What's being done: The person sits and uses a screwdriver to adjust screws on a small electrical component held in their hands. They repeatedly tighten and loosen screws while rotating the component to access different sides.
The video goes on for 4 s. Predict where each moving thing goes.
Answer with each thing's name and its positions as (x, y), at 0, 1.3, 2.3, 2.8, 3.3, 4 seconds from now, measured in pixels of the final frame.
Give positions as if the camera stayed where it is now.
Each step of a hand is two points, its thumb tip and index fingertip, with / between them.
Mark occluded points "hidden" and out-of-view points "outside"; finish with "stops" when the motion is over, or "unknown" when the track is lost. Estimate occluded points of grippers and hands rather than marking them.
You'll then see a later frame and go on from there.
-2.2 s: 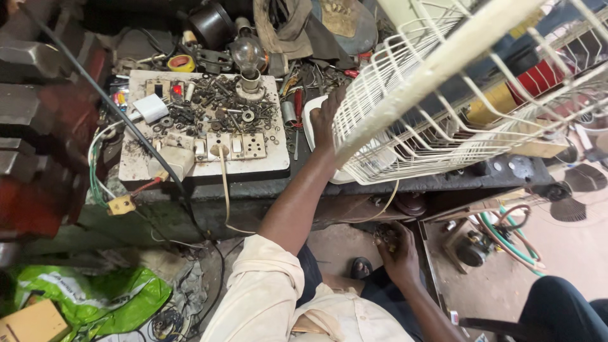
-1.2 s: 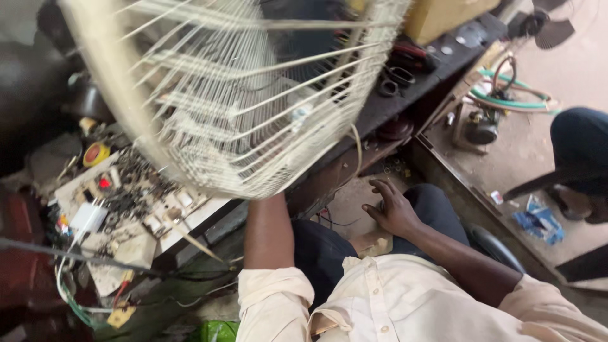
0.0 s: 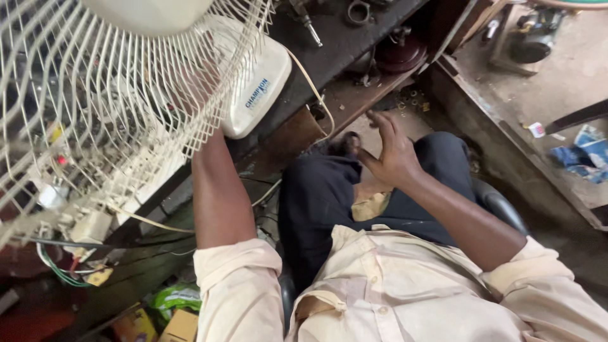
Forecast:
small fan motor with white gearbox: (296, 6) outside (440, 143) (432, 156) (416, 181) (419, 162)
left hand: (247, 127)/(207, 106) (309, 135)/(306, 105) (405, 137)/(444, 148) (410, 141)/(432, 144) (394, 163)/(414, 171) (399, 146)/(426, 159)
right hand: (355, 150)/(370, 111) (297, 38)/outside (430, 172)/(446, 162) (439, 137)/(451, 129) (291, 22)/(287, 12) (498, 204)/(518, 199)

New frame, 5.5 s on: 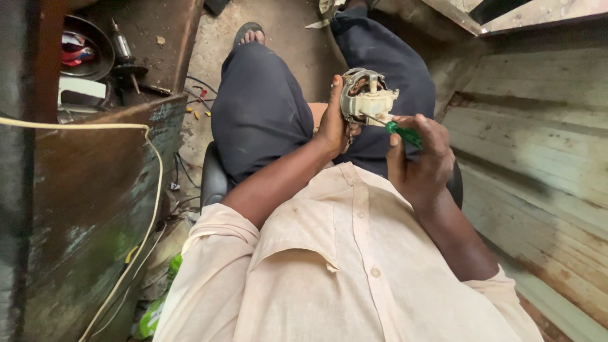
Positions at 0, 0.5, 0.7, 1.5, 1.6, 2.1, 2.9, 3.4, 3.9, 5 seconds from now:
small fan motor with white gearbox: (367, 97) (367, 96) (368, 95) (364, 94) (363, 93) (358, 90) (356, 90) (357, 87) (360, 87) (365, 87)
green-handled screwdriver: (395, 128) (395, 126) (395, 127) (384, 126) (382, 126) (381, 118) (384, 118) (386, 110) (388, 109) (394, 107)
left hand: (334, 76)/(370, 88) (333, 77)/(366, 91) (334, 76)/(366, 93) (334, 74)/(362, 93) (333, 72)/(363, 94) (327, 69)/(360, 94) (324, 70)/(359, 82) (324, 69)/(357, 99) (327, 71)/(360, 85) (332, 72)/(357, 85)
right hand: (395, 131)/(419, 114) (398, 130)/(421, 112) (396, 128)/(415, 112) (385, 127)/(395, 131) (383, 128)/(393, 130) (378, 126)/(390, 111) (394, 128)/(392, 110) (399, 120)/(394, 102) (398, 111)/(395, 101) (401, 113)/(407, 94)

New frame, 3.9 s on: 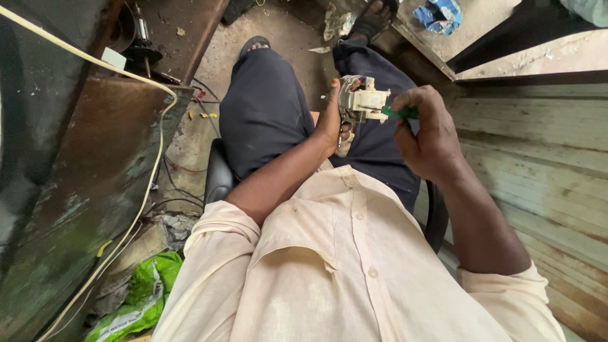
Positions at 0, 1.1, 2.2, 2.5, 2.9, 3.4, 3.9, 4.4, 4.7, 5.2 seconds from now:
small fan motor with white gearbox: (362, 99) (366, 101) (371, 92) (368, 95) (364, 93) (356, 113) (348, 132) (361, 118) (365, 123) (391, 130)
green-handled screwdriver: (391, 111) (396, 111) (431, 132) (427, 131) (435, 133) outside hidden hidden hidden hidden
left hand: (333, 80)/(361, 98) (337, 83)/(358, 100) (344, 79)/(360, 105) (342, 82)/(364, 106) (344, 81)/(364, 106) (339, 100)/(355, 125) (333, 98)/(353, 124) (336, 95)/(368, 113) (340, 100)/(376, 121) (361, 98)/(407, 114)
right hand: (400, 114)/(398, 103) (402, 117)/(410, 99) (372, 112)/(370, 104) (370, 115)/(370, 113) (361, 109)/(370, 103) outside (382, 63)/(389, 40) (410, 191)/(408, 165) (401, 189)/(403, 165) (402, 231)/(407, 202)

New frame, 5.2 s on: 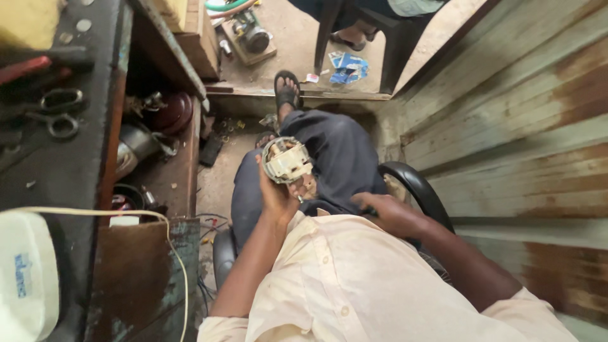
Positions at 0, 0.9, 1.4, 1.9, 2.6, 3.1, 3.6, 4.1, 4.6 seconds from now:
green-handled screwdriver: hidden (335, 131) (307, 128) (304, 127) (305, 126) (307, 131) stops
left hand: (254, 156)/(289, 147) (257, 155)/(289, 148) (262, 153)/(298, 153) (265, 155)/(298, 158) (268, 156)/(300, 157) (272, 157)/(303, 160) stops
right hand: (362, 220)/(353, 199) (338, 142)/(342, 111) (309, 138)/(309, 110) (310, 135)/(306, 107) (308, 131)/(309, 112) (305, 136)/(314, 128) (313, 141)/(323, 129) (312, 138)/(309, 118) (313, 139)/(316, 121)

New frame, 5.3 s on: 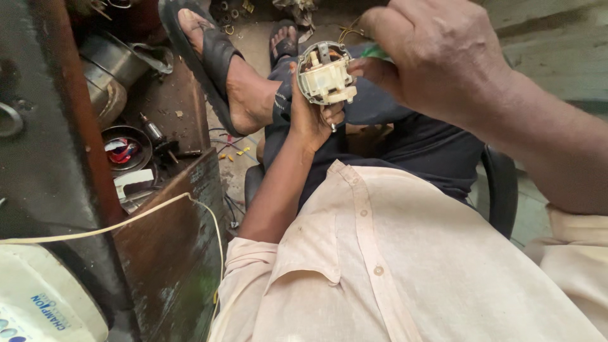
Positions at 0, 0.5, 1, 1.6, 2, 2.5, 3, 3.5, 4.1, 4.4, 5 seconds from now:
small fan motor with white gearbox: (327, 73) (327, 75) (320, 72) (314, 72) (306, 82) (314, 54) (299, 44) (313, 36) stops
green-handled screwdriver: (372, 52) (361, 47) (357, 55) outside outside (413, 11) (416, 37) (363, 31) (359, 33) (358, 32) (356, 29)
left hand: (291, 66)/(340, 75) (287, 67)/(334, 68) (282, 67)/(333, 68) (274, 68)/(329, 62) (258, 80)/(327, 66) (267, 54)/(328, 46) (261, 43)/(316, 31) (273, 35)/(321, 36) stops
right hand: (357, 66)/(378, 32) (357, 57)/(371, 35) (359, 70)/(355, 38) outside (332, 39)/(333, 21) (343, 56)/(345, 36) (416, 43)/(435, 23) (371, 46)/outside (361, 43)/(377, 4) (361, 43)/(380, 5) (346, 39)/(367, 6)

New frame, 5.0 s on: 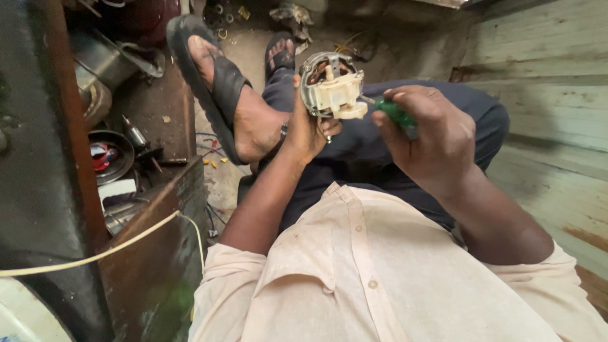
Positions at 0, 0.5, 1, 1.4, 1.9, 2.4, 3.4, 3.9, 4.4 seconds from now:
green-handled screwdriver: (385, 106) (384, 108) (377, 104) (390, 100) (395, 104) (402, 102) (415, 96) (401, 83) (401, 83)
right hand: (373, 110)/(399, 92) (379, 121)/(391, 109) (383, 113)/(387, 96) (383, 114)/(403, 88) (382, 110)/(404, 85) (384, 117)/(410, 79) (419, 102)/(440, 68) (401, 87)/(422, 67) (398, 84)/(419, 64)

